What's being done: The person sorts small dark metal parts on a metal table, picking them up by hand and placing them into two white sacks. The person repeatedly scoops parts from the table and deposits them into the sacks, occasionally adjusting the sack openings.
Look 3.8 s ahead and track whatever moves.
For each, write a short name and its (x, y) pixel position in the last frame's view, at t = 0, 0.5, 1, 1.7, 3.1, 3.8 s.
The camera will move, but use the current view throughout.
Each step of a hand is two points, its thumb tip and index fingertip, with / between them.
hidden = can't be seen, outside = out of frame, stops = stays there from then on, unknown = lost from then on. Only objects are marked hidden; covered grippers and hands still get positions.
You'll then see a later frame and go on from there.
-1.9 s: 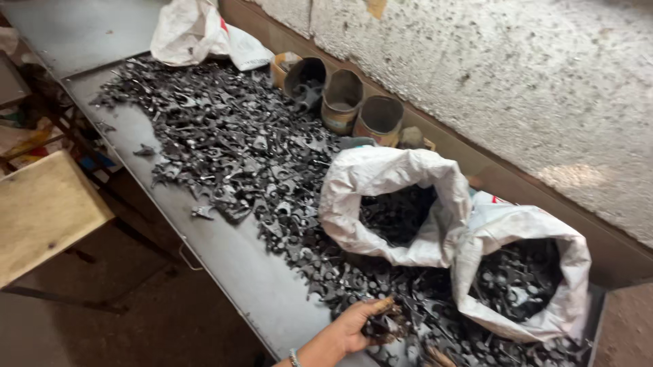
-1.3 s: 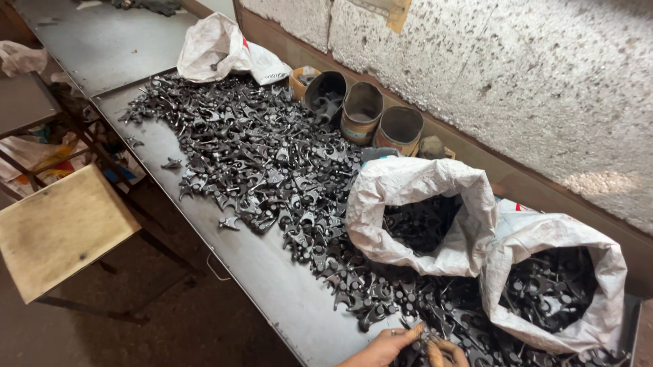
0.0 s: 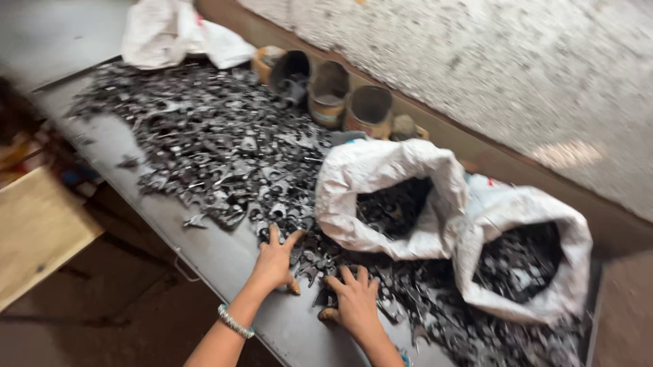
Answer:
handful of dark metal forks: hidden hidden hidden (391, 350) (374, 348) (352, 360)
left hand: (299, 293)/(305, 228) (349, 352)/(360, 301) (342, 366)/(356, 304) (396, 333)/(398, 324) (376, 319)/(383, 321) outside
right hand: (324, 318)/(327, 279) (379, 343)/(367, 315) (401, 358)/(408, 321) (446, 365)/(437, 358) (435, 362)/(447, 357) outside

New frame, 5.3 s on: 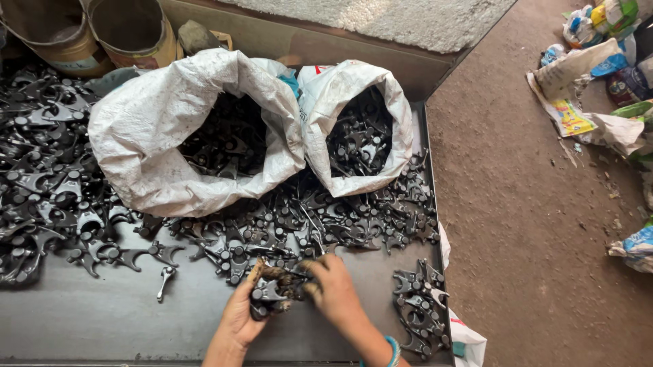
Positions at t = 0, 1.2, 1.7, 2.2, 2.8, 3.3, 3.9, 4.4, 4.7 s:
handful of dark metal forks: (270, 293) (286, 287) (295, 296) (302, 279) hidden hidden hidden hidden hidden
dark metal shift fork: hidden hidden hidden (332, 264) (330, 268) (303, 278) (316, 280) (378, 298) (406, 286)
left hand: (256, 265)/(274, 268) (268, 265)/(285, 263) (282, 276)/(293, 270) (286, 254)/(298, 251) (314, 279)/(315, 254) (283, 268)/(294, 266) (307, 286)/(288, 251) (322, 312)/(305, 264) (282, 306)/(271, 277)
right hand: (307, 282)/(307, 264) (330, 288)/(339, 268) (354, 268)/(349, 263) (339, 270)/(329, 252) (343, 272)/(338, 255) (321, 280)/(319, 263) (327, 289)/(327, 265) (381, 302)/(383, 292) (401, 301)/(408, 281)

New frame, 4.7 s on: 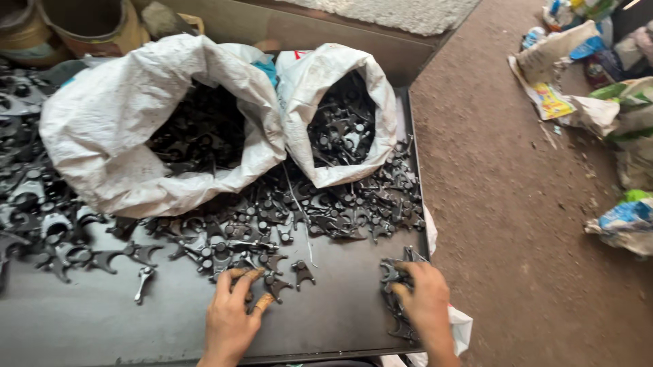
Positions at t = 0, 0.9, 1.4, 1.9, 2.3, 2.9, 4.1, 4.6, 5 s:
thin metal wire: (301, 212) (301, 212) (301, 212) (288, 186) (342, 209) (351, 221) hidden hidden hidden
handful of dark metal forks: hidden (294, 275) (266, 268) (274, 258) (268, 252) (270, 261) (272, 252) (258, 261) (262, 265)
left hand: (269, 300)/(256, 271) (297, 266)/(297, 260) (256, 253)/(266, 253) (260, 243)/(270, 237) (250, 240)/(256, 230) (255, 248)/(262, 241) (258, 238)/(264, 231) (239, 250)/(243, 242) (248, 257)/(251, 253)
right hand: (388, 287)/(394, 268) (335, 263)/(330, 250) (304, 286)/(310, 267) (300, 210)/(304, 196) (365, 230)/(373, 213) (341, 232)/(339, 224) unknown

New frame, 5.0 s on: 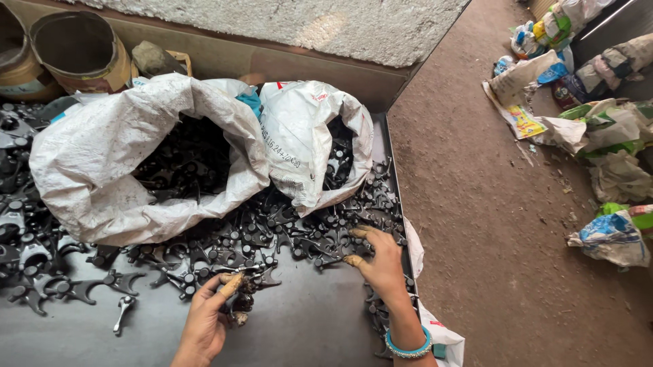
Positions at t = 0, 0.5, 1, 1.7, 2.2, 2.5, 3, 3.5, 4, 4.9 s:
handful of dark metal forks: (246, 292) (252, 302) (249, 303) (276, 308) (266, 302) (261, 298) (282, 292) (259, 283) (284, 291) (291, 293)
left hand: (232, 285)/(235, 280) (264, 293)/(260, 287) (265, 297)/(251, 279) (280, 290)/(286, 285) (249, 282)/(268, 283) (247, 283)/(261, 276) (268, 271)/(284, 270) (243, 261)/(262, 257) (267, 275)/(277, 263) (265, 266)/(290, 270)
right hand: (346, 259)/(354, 232) (308, 258)/(307, 251) (307, 318)/(311, 297) (330, 280)/(330, 270) (298, 303)/(314, 280) (319, 284)/(320, 280) (314, 259)/(311, 243) (310, 293)/(301, 271) (312, 272)/(314, 258) (322, 271)/(320, 266)

